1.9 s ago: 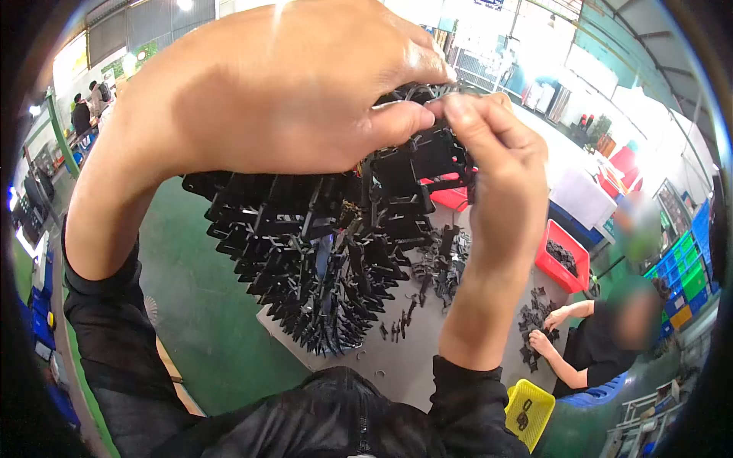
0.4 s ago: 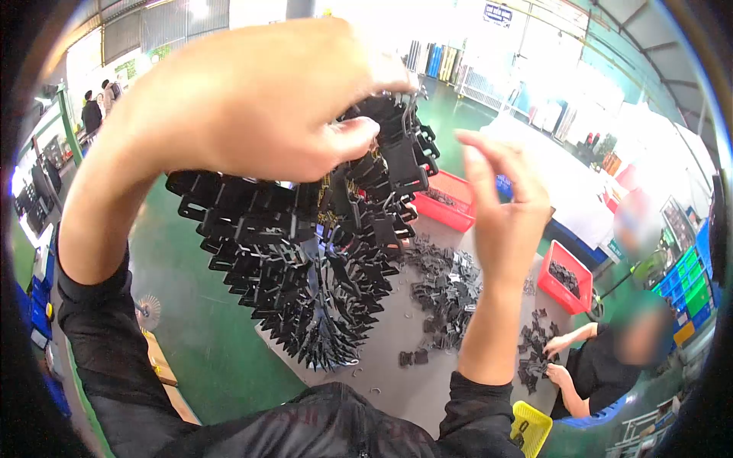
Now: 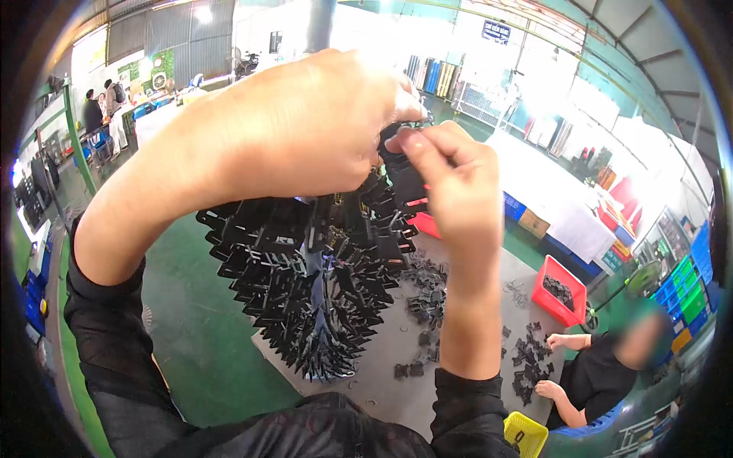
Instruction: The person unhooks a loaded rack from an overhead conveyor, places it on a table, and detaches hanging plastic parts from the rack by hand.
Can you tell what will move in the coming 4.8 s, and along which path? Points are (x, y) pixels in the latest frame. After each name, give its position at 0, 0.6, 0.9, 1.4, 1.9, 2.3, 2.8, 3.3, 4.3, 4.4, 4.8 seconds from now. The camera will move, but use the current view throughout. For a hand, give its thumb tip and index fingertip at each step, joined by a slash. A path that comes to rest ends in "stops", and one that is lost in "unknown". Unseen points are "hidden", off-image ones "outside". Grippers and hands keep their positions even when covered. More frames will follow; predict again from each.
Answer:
metal hanging rack with spoked ends: (314, 235) (334, 240) (333, 244) (347, 254) (340, 255) (339, 249) (326, 221) (326, 215) (324, 205) (322, 209) (327, 217)
string of black plastic plates: (392, 235) (450, 295) (416, 262) (424, 273) (451, 279) (467, 279) hidden hidden hidden hidden hidden
string of black plastic plates: hidden hidden hidden hidden hidden hidden hidden (413, 251) (387, 231) (387, 234) (394, 243)
left hand: (359, 130)/(394, 114) (356, 131)/(419, 118) (360, 152)/(416, 125) (368, 138)/(436, 125) (335, 96)/(414, 83) (313, 87)/(399, 75) (352, 115)/(433, 87) (361, 100)/(430, 96) (343, 126)/(399, 115) (349, 128)/(399, 120) (365, 139)/(415, 135)
right hand: (405, 140)/(401, 150) (487, 198)/(472, 203) (437, 159)/(434, 159) (469, 170)/(451, 179) (526, 184)/(505, 184) (524, 187)/(516, 192) (502, 181)/(502, 175) (438, 132)/(424, 146) (409, 148)/(409, 147) (406, 148)/(406, 149) (421, 157)/(410, 165)

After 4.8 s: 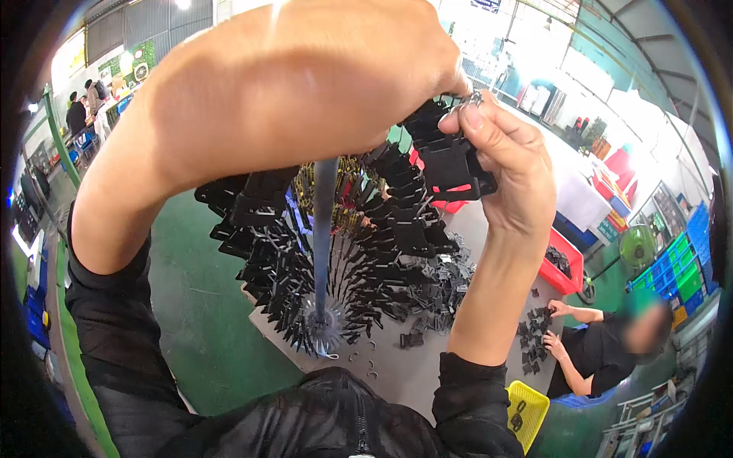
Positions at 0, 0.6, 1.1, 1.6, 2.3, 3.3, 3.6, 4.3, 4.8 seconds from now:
metal hanging rack with spoked ends: (323, 206) (356, 234) (375, 215) (379, 203) (336, 186) (353, 188) (366, 182) (372, 179) (359, 125)
string of black plastic plates: (426, 238) (486, 284) (538, 280) hidden hidden hidden hidden hidden hidden
string of black plastic plates: hidden hidden hidden hidden (483, 246) (489, 238) (488, 248) (476, 222) hidden
left hand: (382, 79)/(457, 79) (406, 31)/(488, 34) outside (412, 50)/(510, 17) outside/(512, 18) (435, 22)/(499, 32) outside/(498, 3) outside (486, 3)/(466, 6)
right hand: (466, 111)/(444, 123) (581, 182)/(557, 195) (600, 195)/(597, 200) (552, 171)/(553, 160) (550, 71)/(511, 93) (529, 80)/(507, 91) (573, 117)/(545, 126) (500, 164)/(506, 174) (490, 60)/(490, 63)

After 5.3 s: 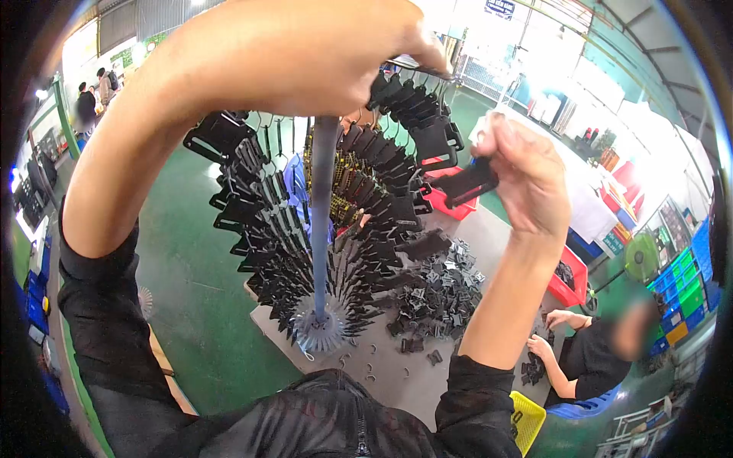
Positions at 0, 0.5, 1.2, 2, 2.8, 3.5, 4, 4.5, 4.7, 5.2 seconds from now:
metal hanging rack with spoked ends: (321, 189) (345, 193) (361, 221) (348, 199) (315, 188) (323, 197) (353, 250) (364, 263) (367, 256) (347, 241)
string of black plastic plates: (426, 246) (440, 230) (478, 267) hidden hidden hidden hidden hidden hidden hidden
string of black plastic plates: hidden hidden hidden hidden (424, 243) (420, 226) (439, 263) (485, 284) (502, 269) hidden
left hand: (370, 67)/(440, 62) (407, 86)/(467, 67) (380, 55)/(427, 56) (400, 96)/(428, 77) (378, 73)/(433, 75) (387, 91)/(440, 74) (406, 94)/(432, 76) (349, 97)/(400, 46) (364, 118)/(417, 49) (409, 97)/(482, 96)
right hand: (508, 131)/(481, 145) (469, 111)/(466, 119) (564, 180)/(545, 177) (520, 186)/(520, 178) (490, 136)/(468, 152) (442, 105)/(434, 113) (537, 161)/(516, 155) (551, 195)/(546, 196) (540, 207)/(546, 208) (467, 147)/(469, 144)

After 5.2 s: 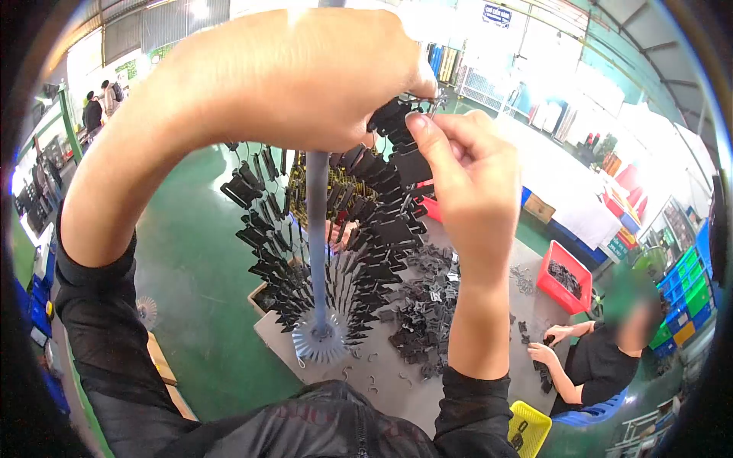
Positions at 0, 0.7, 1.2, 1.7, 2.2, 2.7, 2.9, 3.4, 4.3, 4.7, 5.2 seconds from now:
metal hanging rack with spoked ends: (316, 206) (309, 207) (312, 214) (328, 233) (369, 241) (356, 235) (337, 225) (307, 228) (313, 237) (332, 251) (310, 234)
string of black plastic plates: (396, 232) (452, 250) (409, 239) (474, 277) (523, 264) hidden hidden hidden hidden hidden hidden
string of black plastic plates: hidden hidden hidden hidden hidden hidden hidden (418, 288) (399, 252) (439, 273) hidden
left hand: (357, 91)/(425, 86) (336, 94)/(417, 82) (364, 101)/(413, 89) (300, 93)/(350, 73) (339, 116)/(401, 112) (373, 149)/(460, 105) (375, 138)/(447, 106) (336, 96)/(401, 97) (367, 123)/(412, 98) (362, 137)/(402, 99) (369, 153)/(397, 96)
right hand: (421, 132)/(426, 130) (475, 145)/(474, 144) (442, 128)/(427, 137) (536, 199)/(523, 199) (568, 192)/(566, 193) (535, 204)/(538, 198) (493, 174)/(494, 160) (487, 180)/(468, 194) (460, 148)/(443, 149) (501, 162)/(493, 166) (489, 164)/(493, 159)

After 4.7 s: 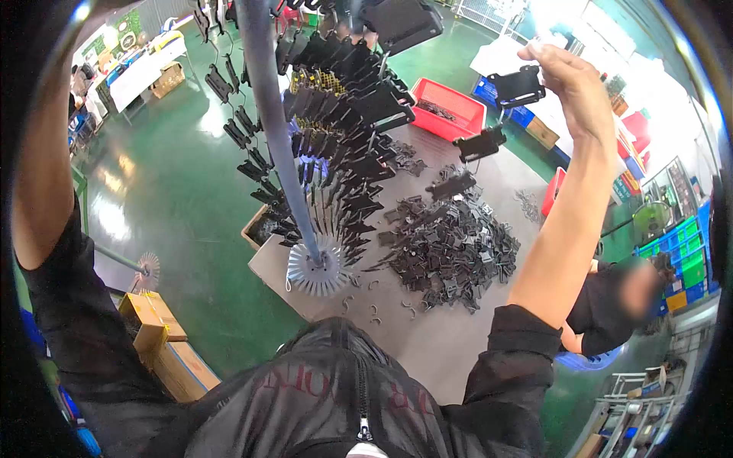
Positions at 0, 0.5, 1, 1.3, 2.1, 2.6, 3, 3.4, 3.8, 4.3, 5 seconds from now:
metal hanging rack with spoked ends: (278, 143) (218, 110) (229, 124) (177, 161) (173, 206) (306, 184) (290, 117) (247, 119) (205, 124) (133, 137) (202, 123)
string of black plastic plates: hidden hidden (386, 140) (437, 217) (407, 216) (518, 211) (549, 180) hidden hidden hidden hidden
string of black plastic plates: hidden hidden hidden hidden hidden hidden hidden hidden (356, 128) (405, 202) (400, 139)
right hand: (534, 50)/(520, 56) (515, 54)/(518, 51) outside (540, 50)/(509, 80) (506, 9)/(464, 23) (610, 108)/(602, 106) (584, 116)/(588, 120) (528, 97)/(533, 90) outside (516, 25)/(481, 56) outside

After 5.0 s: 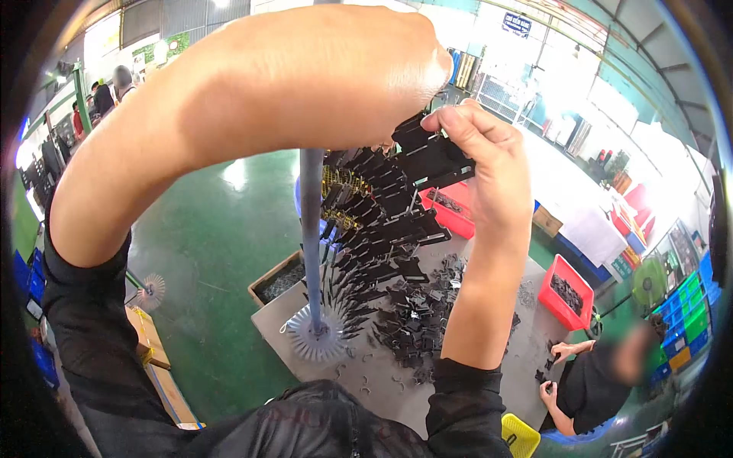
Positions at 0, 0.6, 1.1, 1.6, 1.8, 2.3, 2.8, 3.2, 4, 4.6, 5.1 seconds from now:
metal hanging rack with spoked ends: (310, 200) (328, 216) (338, 218) (332, 194) (324, 192) (313, 189) (317, 206) (306, 196) (300, 193) (299, 197) (339, 199)
string of black plastic plates: (415, 231) (483, 274) (522, 305) hidden hidden hidden hidden hidden hidden hidden hidden
string of black plastic plates: hidden hidden hidden (411, 224) (419, 243) (421, 229) (408, 232) (400, 228) (433, 249) (477, 262) hidden
string of black plastic plates: hidden hidden hidden hidden hidden hidden hidden hidden (377, 205) (377, 205) (422, 234)
left hand: (369, 89)/(406, 77) (303, 58)/(355, 40) (342, 110)/(383, 85) (378, 82)/(440, 82) (367, 77)/(431, 77) (331, 95)/(412, 71) (365, 96)/(389, 77) (328, 99)/(342, 85) (329, 70)/(376, 64) (332, 110)/(409, 63) (396, 96)/(436, 92)
right hand: (440, 114)/(426, 123) (569, 202)/(555, 198) (565, 252)/(574, 249) (434, 125)/(440, 122) (480, 137)/(462, 150) (431, 115)/(424, 112) (444, 120)/(427, 127) (431, 113)/(419, 123) (498, 157)/(483, 164) (499, 216)/(508, 216) (450, 139)/(464, 142)

